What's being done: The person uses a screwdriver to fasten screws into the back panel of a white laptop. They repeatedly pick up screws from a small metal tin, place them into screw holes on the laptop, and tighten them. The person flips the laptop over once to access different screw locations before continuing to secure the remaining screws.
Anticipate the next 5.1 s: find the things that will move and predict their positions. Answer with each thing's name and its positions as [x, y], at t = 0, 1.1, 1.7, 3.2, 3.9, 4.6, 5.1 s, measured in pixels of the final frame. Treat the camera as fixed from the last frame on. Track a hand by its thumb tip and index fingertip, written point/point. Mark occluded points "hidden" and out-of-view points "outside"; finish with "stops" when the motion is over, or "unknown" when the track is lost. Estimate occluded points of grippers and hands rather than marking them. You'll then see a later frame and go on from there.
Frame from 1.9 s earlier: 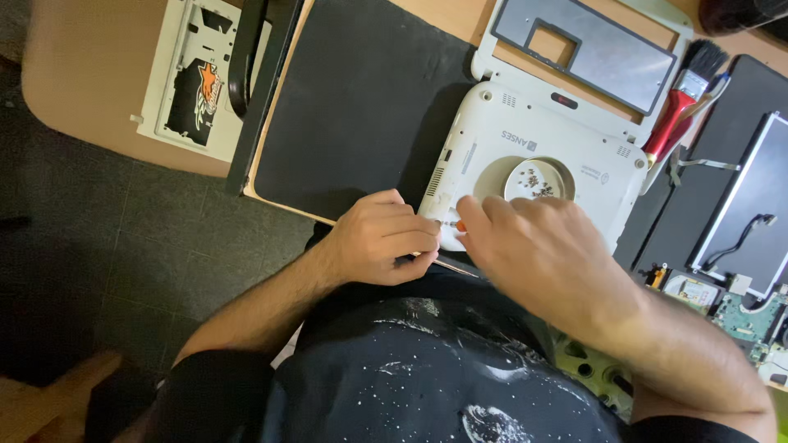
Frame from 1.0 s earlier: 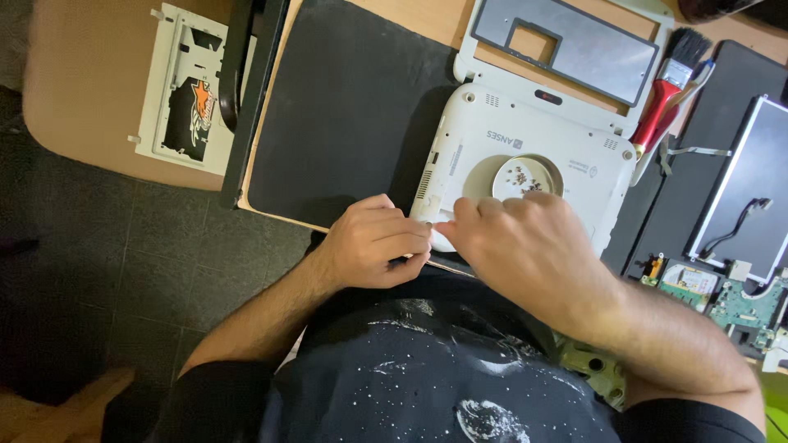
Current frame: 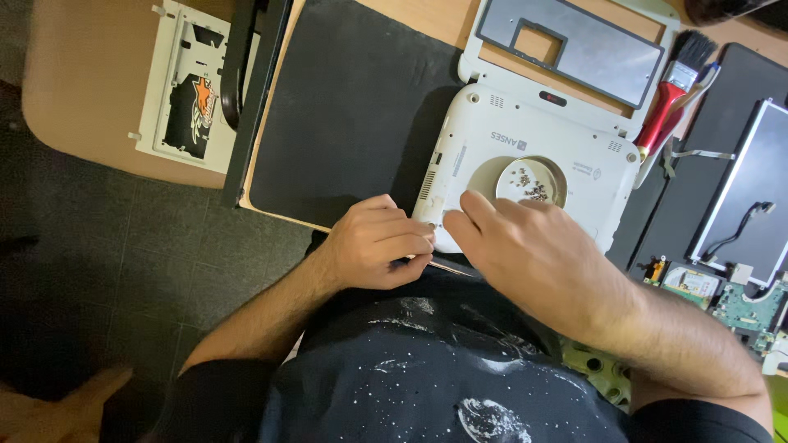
orange-handled screwdriver: hidden hidden [564, 281] [593, 192] [589, 192] [598, 196] [593, 211]
left hand: [431, 248]/[426, 251] [430, 240]/[425, 251] [476, 238]/[467, 238] [522, 222]/[521, 209] [520, 225]/[523, 208] [516, 215]/[518, 208] [529, 187]/[533, 186]
right hand: [502, 216]/[482, 239] [479, 226]/[476, 247] [539, 288]/[546, 275] [585, 195]/[621, 182] [580, 192]/[612, 189] [589, 195]/[624, 192] [583, 212]/[620, 210]

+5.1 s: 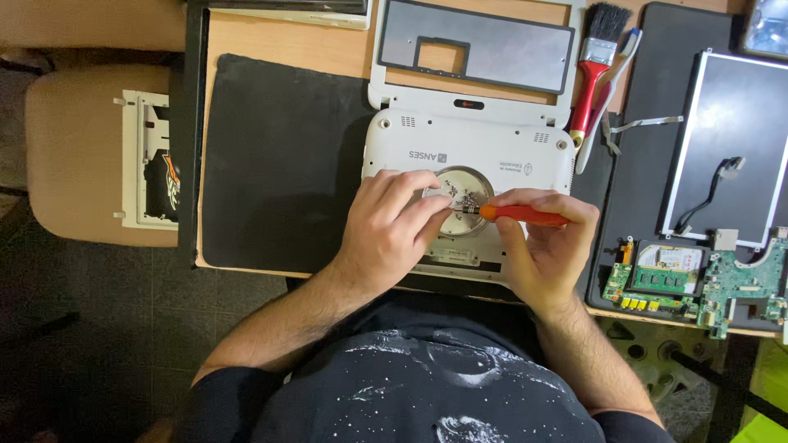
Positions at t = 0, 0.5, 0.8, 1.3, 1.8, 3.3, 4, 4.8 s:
orange-handled screwdriver: [511, 214] [511, 215] [511, 216] [544, 220] [576, 278] [587, 280] [584, 282] [569, 282]
left hand: [449, 201]/[449, 200] [448, 203]/[452, 202] [450, 204]/[450, 206] [464, 227]/[453, 211] [500, 304]/[497, 288] [525, 271]/[522, 273] [522, 271]/[529, 270] [511, 279]/[510, 281]
right hand: [503, 217]/[536, 209] [502, 219]/[537, 211] [503, 218]/[535, 212] [534, 226]/[584, 211] [566, 279]/[614, 261] [580, 283]/[636, 261] [573, 283]/[629, 265] [554, 281]/[593, 269]

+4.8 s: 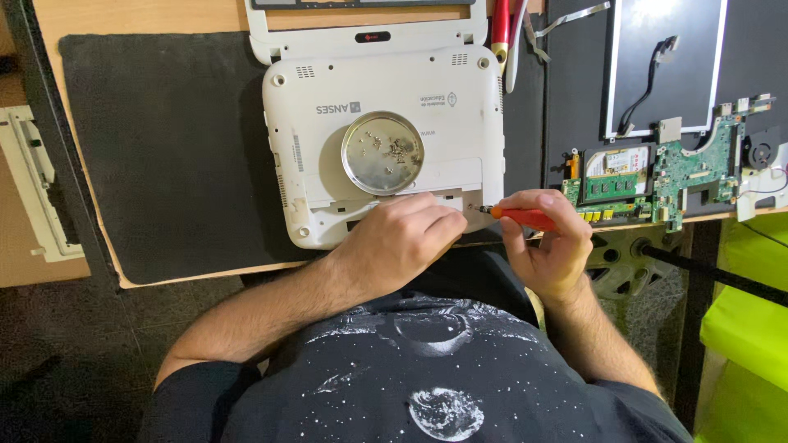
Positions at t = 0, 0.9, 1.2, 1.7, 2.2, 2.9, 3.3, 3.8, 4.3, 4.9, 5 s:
orange-handled screwdriver: [515, 215] [497, 214] [501, 212] [494, 215] [498, 216] [498, 218] [500, 214] [531, 202] [493, 170] [467, 145] [466, 144]
left hand: [456, 226]/[456, 228] [458, 228]/[458, 223] [459, 226]/[456, 224] [452, 234]/[452, 225] [457, 229]/[459, 222] [458, 228]/[459, 222] [458, 226]/[458, 225] [351, 212]/[341, 219] [351, 221]/[326, 223] [358, 222]/[327, 216] [371, 217]/[337, 206]
right hand: [500, 218]/[535, 196] [483, 211]/[492, 216] [488, 209]/[512, 199] [477, 217]/[500, 208] [484, 214]/[511, 212] [483, 218]/[499, 211] [485, 217]/[507, 213] [514, 200]/[580, 188] [483, 167]/[532, 149] [459, 143]/[508, 119] [462, 144]/[508, 117]

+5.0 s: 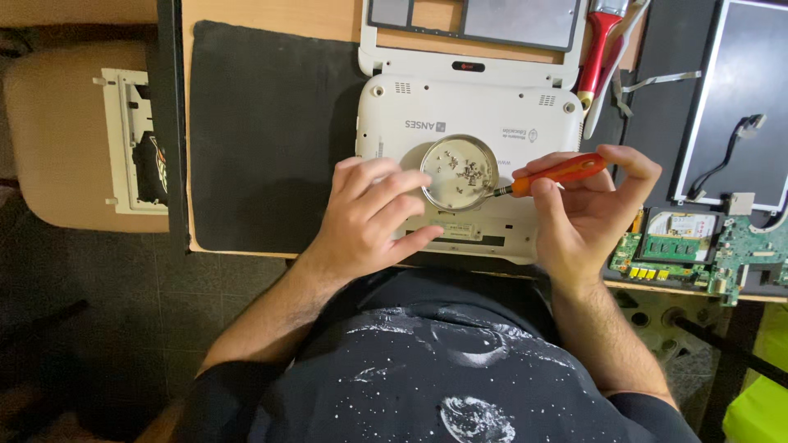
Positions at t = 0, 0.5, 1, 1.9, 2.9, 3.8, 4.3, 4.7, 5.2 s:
orange-handled screwdriver: [548, 177] [552, 180] [543, 173] [501, 158] [516, 199] [508, 207] [464, 237] [459, 235] [456, 234]
left hand: [443, 227]/[411, 212] [456, 211]/[421, 207] [462, 219]/[439, 178] [460, 209]/[433, 175] [450, 190]/[437, 198] [456, 201]/[449, 192] [416, 261]/[418, 257] [416, 265]/[424, 253] [419, 265]/[427, 252]
right hand: [543, 177]/[598, 160] [541, 181]/[600, 163] [536, 179]/[596, 159] [492, 163]/[546, 150] [509, 201]/[574, 192] [492, 211]/[567, 206] [450, 248]/[485, 232] [447, 242]/[480, 230] [449, 241]/[468, 224]

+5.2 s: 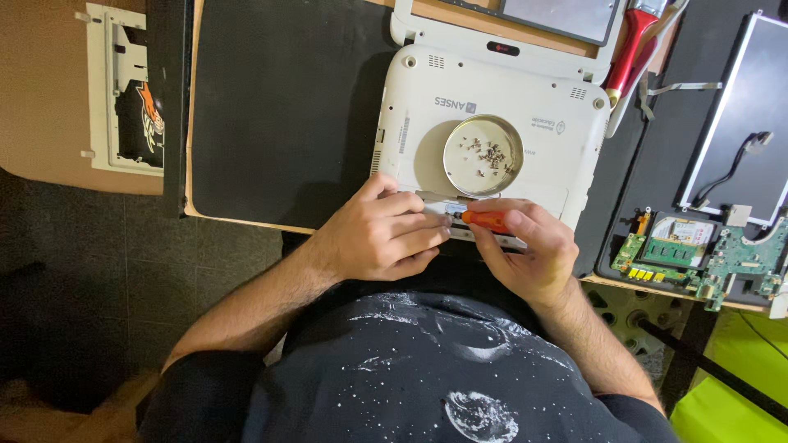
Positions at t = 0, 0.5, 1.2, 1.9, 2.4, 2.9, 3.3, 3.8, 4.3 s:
right hand: [470, 226]/[501, 209] [466, 230]/[477, 217] [457, 222]/[472, 227] [463, 226]/[494, 223] [465, 225]/[497, 218] [464, 224]/[492, 219] [466, 228]/[496, 224] [466, 225]/[497, 225] [465, 224]/[487, 217]

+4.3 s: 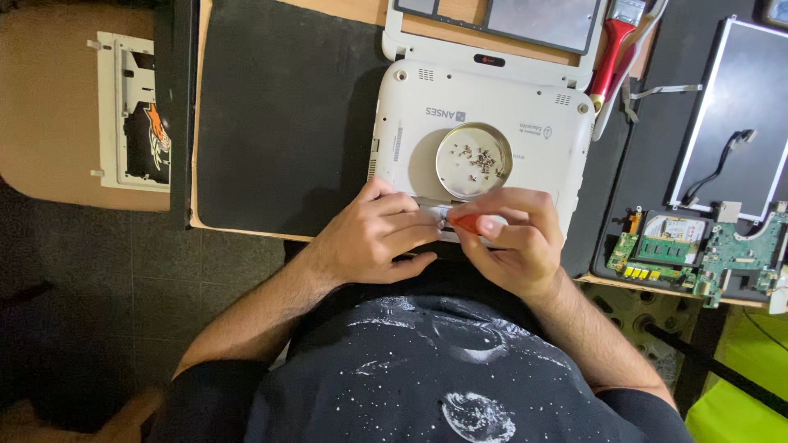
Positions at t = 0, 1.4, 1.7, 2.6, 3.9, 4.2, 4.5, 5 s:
orange-handled screwdriver: [465, 223] [553, 230] [560, 224] [602, 207] [677, 184] [637, 236] [655, 238] [601, 259]
round metal tin of screws: [474, 161] [476, 163] [467, 157] [303, 124] stops
white laptop body: [478, 158] [478, 158] [478, 158] [479, 167] [543, 191] [566, 171] [517, 181] [490, 216]
left hand: [439, 252]/[437, 236] [456, 201]/[465, 189] [454, 189]/[454, 194] [404, 223]/[377, 174] [440, 175]/[405, 122] [460, 190]/[449, 137] [445, 138]/[469, 108] [455, 183]/[463, 154]
right hand: [458, 226]/[478, 218] [547, 236]/[593, 199] [552, 234]/[578, 197] [548, 206]/[589, 207] [610, 197]/[650, 198] [583, 226]/[630, 223] [613, 212]/[641, 232] [541, 276]/[583, 262]

